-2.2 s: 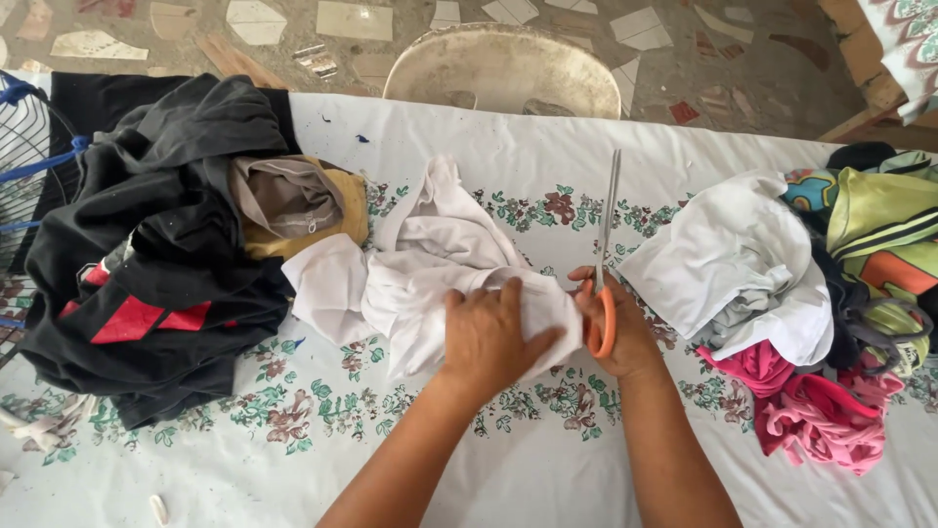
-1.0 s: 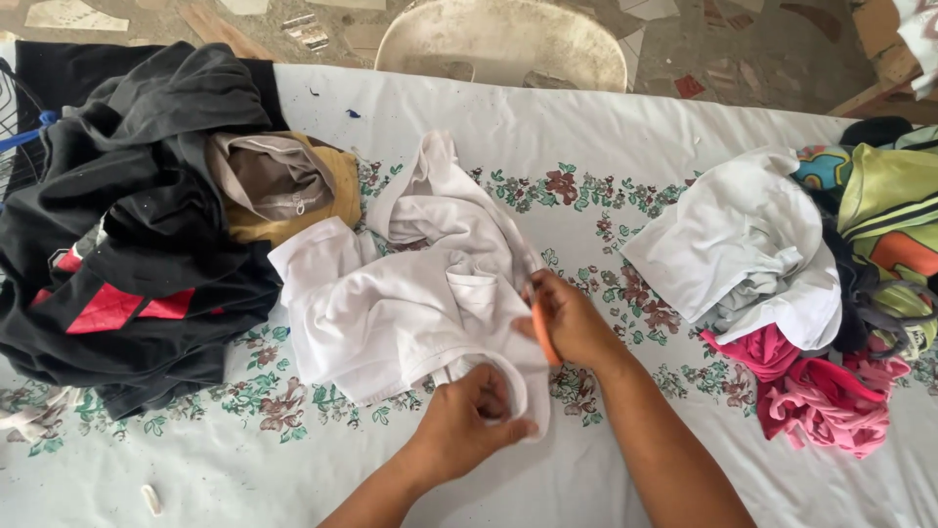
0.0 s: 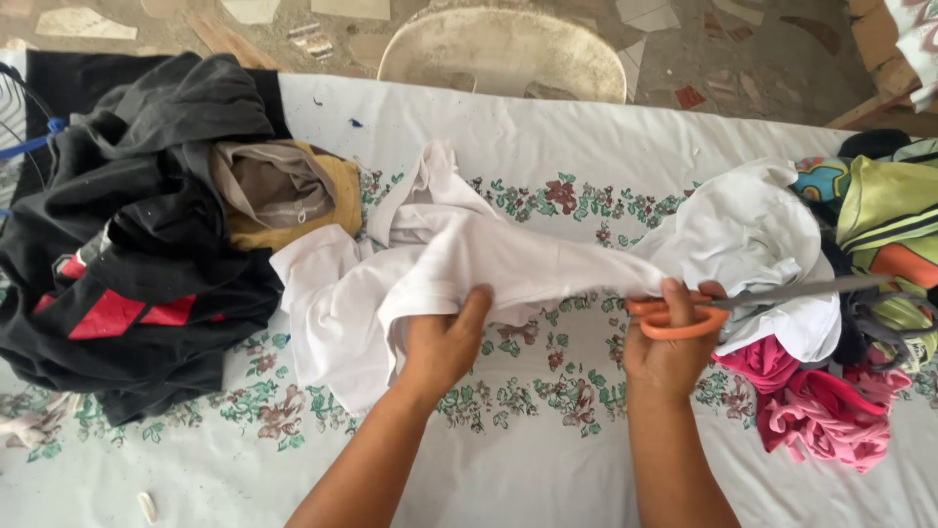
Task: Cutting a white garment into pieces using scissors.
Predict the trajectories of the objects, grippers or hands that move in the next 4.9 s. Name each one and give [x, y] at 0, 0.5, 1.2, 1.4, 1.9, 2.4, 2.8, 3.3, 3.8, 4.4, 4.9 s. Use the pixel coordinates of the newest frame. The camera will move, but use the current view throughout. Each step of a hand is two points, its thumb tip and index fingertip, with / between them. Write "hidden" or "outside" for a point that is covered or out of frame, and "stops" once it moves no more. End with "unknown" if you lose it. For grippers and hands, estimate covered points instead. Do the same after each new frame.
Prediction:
white garment: [454, 264] [458, 269] [447, 280] [447, 282] [452, 279] [449, 272] [464, 307] [481, 338] [620, 230] [604, 244] [598, 246]
orange-handled scissors: [718, 304] [699, 305] [618, 286] [624, 287] [650, 294] [598, 298] [599, 278] [599, 301] [674, 285] [676, 292] [662, 281]
left hand: [489, 293]/[470, 259] [492, 307]/[471, 269] [493, 321]/[515, 277] [537, 355]/[513, 270] [507, 328]/[504, 278] [493, 314]/[483, 296] [460, 319]/[476, 280] [482, 315]/[508, 304] [469, 229]/[430, 219] [417, 229]/[440, 208] [531, 301]/[534, 300]
right hand: [666, 282]/[703, 278] [638, 291]/[671, 290] [562, 307]/[586, 294] [565, 312]/[591, 294] [574, 307]/[605, 293] [576, 308]/[583, 294] [567, 305]/[576, 297] [636, 280]/[654, 268] [616, 278]/[644, 266] [619, 281]/[644, 279] [604, 295]/[628, 289]

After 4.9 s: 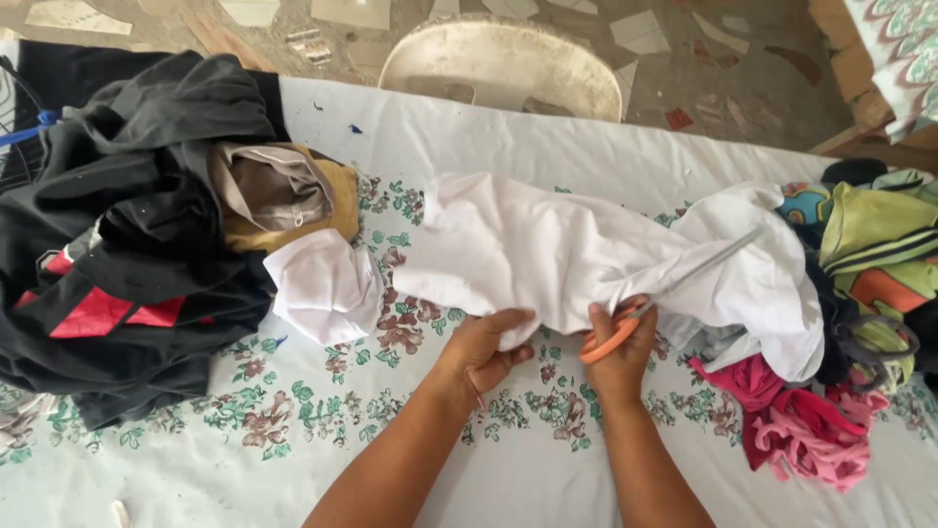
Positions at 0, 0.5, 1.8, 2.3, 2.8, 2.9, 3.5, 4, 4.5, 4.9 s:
white garment: [594, 261] [591, 249] [581, 241] [585, 242] [587, 241] [589, 242] [588, 243] [586, 243] [593, 243] [598, 241]
orange-handled scissors: [655, 298] [547, 334] [547, 343] [550, 332] [549, 329] [548, 329] [548, 328] [548, 331] [545, 330] [564, 316]
left hand: [525, 313]/[528, 313] [465, 246]/[472, 207] [481, 225]/[472, 209] [511, 251]/[497, 238] [520, 260]/[522, 259] [516, 261]/[516, 264] [525, 269]/[515, 248] [524, 267]/[513, 245] [524, 271]/[523, 271] [448, 233]/[438, 242]
right hand: [597, 309]/[621, 304] [551, 370]/[519, 325] [559, 358]/[518, 346] [553, 347]/[518, 333] [549, 347]/[515, 318] [549, 345]/[516, 319] [543, 342]/[514, 330] [540, 345]/[529, 352] [529, 355]/[532, 359] [545, 342]/[549, 346]

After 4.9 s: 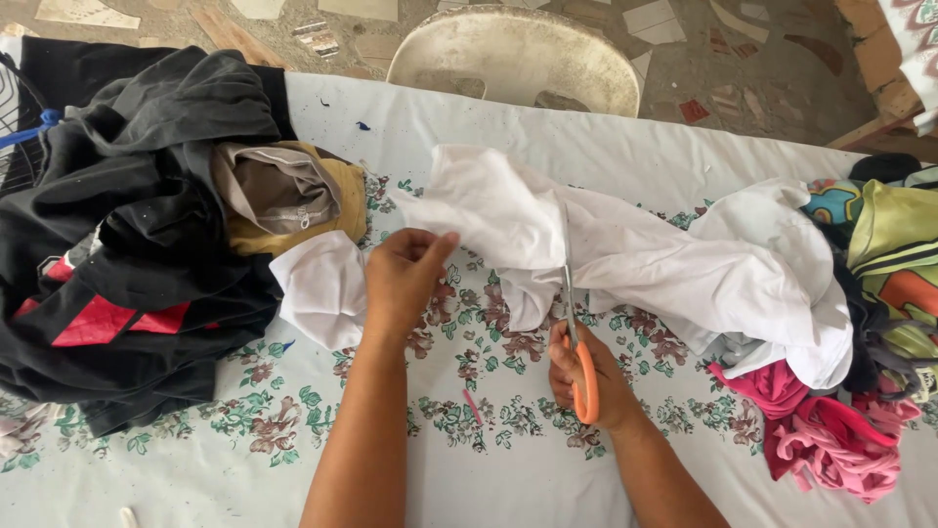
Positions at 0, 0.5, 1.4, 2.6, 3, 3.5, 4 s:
orange-handled scissors: [572, 323] [567, 326] [568, 328] [554, 331] [553, 328] [561, 329] [557, 356]
left hand: [453, 238]/[442, 246] [463, 243]/[466, 233] [484, 247]/[486, 257] [450, 239]/[444, 251] [433, 227]/[447, 224] [511, 260]/[528, 258] [450, 257]/[454, 228]
right hand: [551, 350]/[556, 353] [550, 353]/[552, 357] [548, 353]/[550, 355] [537, 363]/[541, 361] [538, 361]/[539, 360] [543, 362]/[540, 352] [576, 390]/[527, 361]

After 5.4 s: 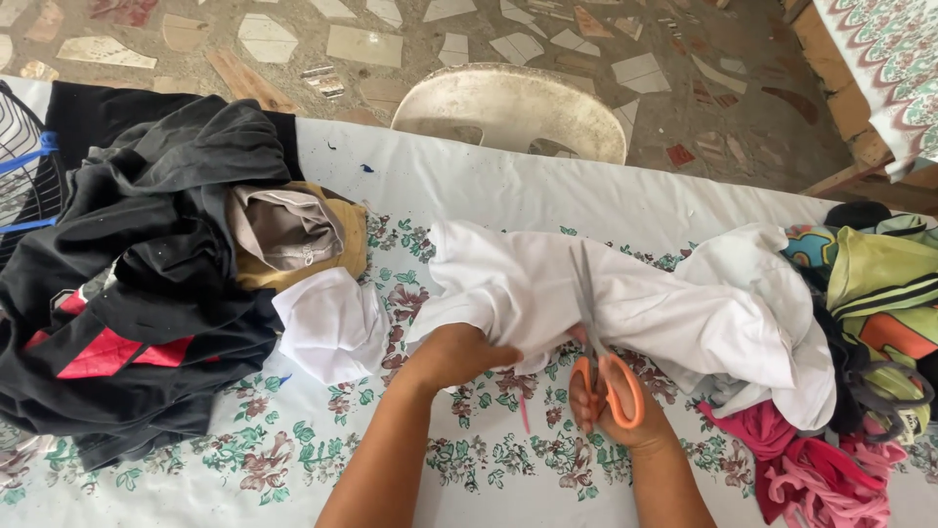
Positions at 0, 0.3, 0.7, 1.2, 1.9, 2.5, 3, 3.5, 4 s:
orange-handled scissors: [596, 343] [614, 328] [606, 349] [580, 388] [561, 385] [562, 376] [547, 367] [553, 381] [549, 373]
left hand: [517, 359]/[491, 347] [501, 389]/[473, 373] [515, 308]/[502, 316] [513, 309]/[505, 292] [505, 314]/[496, 317] [538, 325]/[520, 314] [502, 289]/[491, 270] [504, 296]/[508, 289] [503, 288]/[492, 270]
right hand: [606, 358]/[573, 368] [621, 334]/[593, 360] [629, 369]/[573, 336] [616, 422]/[548, 383] [581, 419]/[532, 386] [556, 413]/[533, 360] [539, 421]/[542, 366] [563, 425]/[526, 389] [546, 417]/[526, 383]

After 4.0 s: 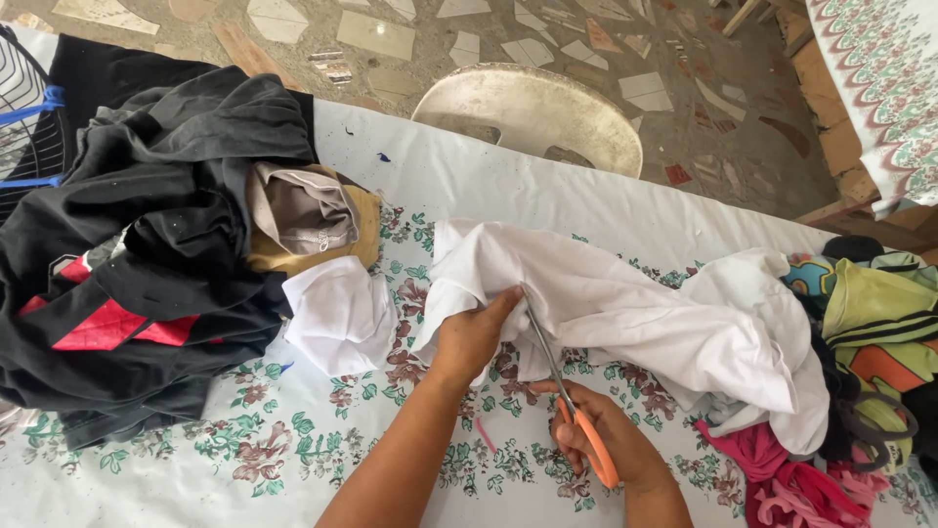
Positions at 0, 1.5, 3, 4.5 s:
white garment: [608, 305] [624, 304] [623, 310] [639, 317]
orange-handled scissors: [558, 383] [556, 374] [552, 376] [581, 391]
left hand: [521, 293]/[508, 274] [518, 301]/[513, 277] [515, 285]/[493, 253] [563, 317]/[540, 298]
right hand: [556, 428]/[533, 391] [541, 412]/[532, 364] [553, 425]/[539, 375] [578, 425]/[555, 377]

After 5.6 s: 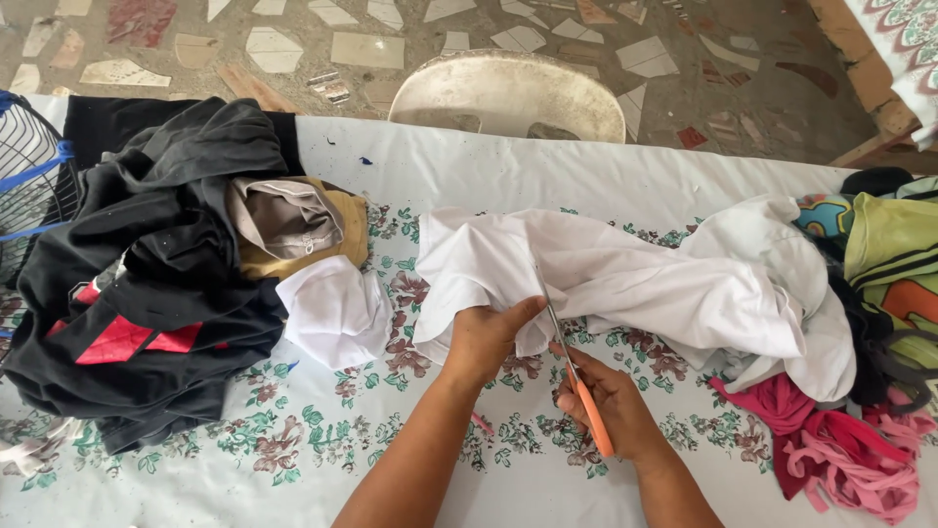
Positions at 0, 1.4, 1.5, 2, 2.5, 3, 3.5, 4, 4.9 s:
left hand: [539, 301]/[520, 280] [534, 299]/[507, 262] [532, 298]/[508, 266] [526, 304]/[504, 260] [535, 316]/[512, 272] [499, 278]/[504, 264] [520, 299]/[506, 276] [537, 315]/[525, 293] [518, 292]/[505, 269]
right hand: [559, 398]/[553, 347] [562, 401]/[549, 356] [562, 400]/[550, 355] [566, 404]/[550, 361] [561, 401]/[550, 360] [566, 406]/[550, 365] [572, 413]/[548, 365] [561, 410]/[553, 354] [568, 405]/[553, 360]

